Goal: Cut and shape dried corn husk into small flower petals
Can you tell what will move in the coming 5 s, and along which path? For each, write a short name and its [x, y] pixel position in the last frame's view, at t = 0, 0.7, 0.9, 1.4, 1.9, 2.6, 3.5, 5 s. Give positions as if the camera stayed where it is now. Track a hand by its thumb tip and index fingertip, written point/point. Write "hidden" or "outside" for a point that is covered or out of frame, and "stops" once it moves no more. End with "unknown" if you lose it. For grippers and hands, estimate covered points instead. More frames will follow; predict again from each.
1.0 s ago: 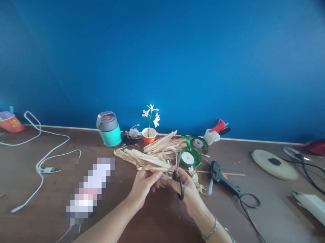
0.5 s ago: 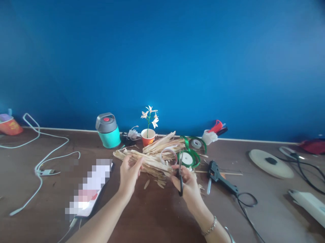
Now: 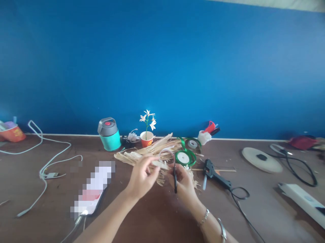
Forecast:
black-handled scissors: [175, 175] [170, 177] [169, 176] [167, 174] [168, 175] [167, 172] [167, 174] [166, 172]
left hand: [156, 168]/[158, 158] [152, 174]/[152, 177] [154, 177]/[155, 180] [152, 175]/[153, 179] [154, 177]/[156, 180] [154, 180]/[155, 181] [152, 184]/[157, 187] [154, 180]/[155, 185]
right hand: [167, 174]/[169, 168] [167, 178]/[170, 176] [167, 179]/[169, 180] [165, 179]/[171, 180] [168, 180]/[164, 177] [162, 177]/[163, 185] [167, 185]/[161, 184] [165, 182]/[161, 185]

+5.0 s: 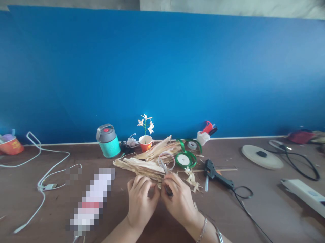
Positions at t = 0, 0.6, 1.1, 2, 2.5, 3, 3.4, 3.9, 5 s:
left hand: [155, 184]/[156, 190] [155, 184]/[158, 188] [156, 185]/[158, 191] [149, 180]/[152, 182] [149, 181]/[151, 184] [150, 183]/[155, 178] [153, 182]/[157, 183] [155, 184]/[158, 187] [155, 186]/[157, 190]
right hand: [166, 186]/[162, 189] [165, 184]/[161, 185] [166, 185]/[162, 189] [165, 186]/[161, 188] [164, 186]/[162, 188] [162, 183]/[162, 188] [163, 182]/[164, 187] [165, 183]/[161, 181] [163, 184]/[161, 189]

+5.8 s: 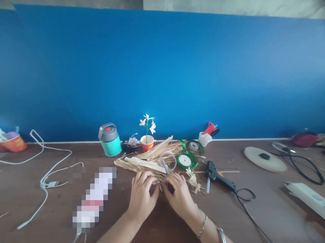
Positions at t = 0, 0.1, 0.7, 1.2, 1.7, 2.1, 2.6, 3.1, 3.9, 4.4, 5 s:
right hand: [165, 183]/[163, 187] [164, 183]/[162, 186] [168, 184]/[166, 188] [165, 191]/[163, 192] [168, 188]/[166, 188] [168, 186]/[164, 187] [165, 184]/[162, 187] [166, 185]/[163, 189] [168, 182]/[165, 185] [165, 185]/[162, 186] [167, 183]/[163, 179]

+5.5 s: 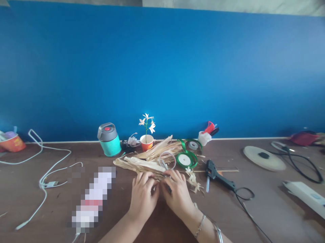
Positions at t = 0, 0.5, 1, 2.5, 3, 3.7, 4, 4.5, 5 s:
left hand: [156, 184]/[158, 186] [151, 186]/[153, 187] [151, 184]/[154, 187] [154, 183]/[157, 185] [156, 185]/[158, 187] [152, 183]/[155, 182] [155, 184]/[160, 185] [156, 184]/[159, 187] [152, 181]/[158, 177]
right hand: [165, 184]/[161, 186] [168, 180]/[165, 184] [167, 185]/[159, 180] [166, 183]/[161, 182] [164, 185]/[162, 189] [168, 182]/[165, 187] [165, 184]/[159, 181] [166, 185]/[162, 188] [165, 176]/[163, 185]

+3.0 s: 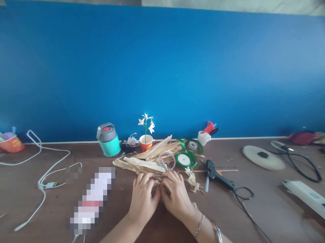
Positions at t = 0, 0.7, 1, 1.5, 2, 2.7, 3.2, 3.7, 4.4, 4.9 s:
left hand: [155, 185]/[158, 188] [152, 183]/[154, 183] [155, 184]/[159, 185] [155, 185]/[158, 187] [151, 182]/[158, 178] [155, 183]/[159, 182] [154, 184]/[159, 184] [155, 185]/[158, 186] [149, 178]/[152, 178] [152, 182]/[156, 182]
right hand: [164, 185]/[161, 190] [167, 182]/[165, 187] [165, 184]/[159, 182] [165, 185]/[162, 188] [164, 177]/[163, 186] [162, 180]/[162, 187] [166, 183]/[162, 187] [165, 183]/[163, 189] [168, 180]/[167, 186] [165, 184]/[164, 189]

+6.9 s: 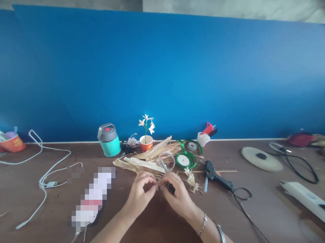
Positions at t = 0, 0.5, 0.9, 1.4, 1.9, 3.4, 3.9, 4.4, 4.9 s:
right hand: [164, 185]/[162, 187] [163, 186]/[163, 190] [165, 188]/[165, 192] [168, 184]/[167, 187] [164, 184]/[161, 186] [163, 183]/[159, 186] [164, 185]/[162, 189] [165, 183]/[160, 180] [163, 185]/[160, 187]

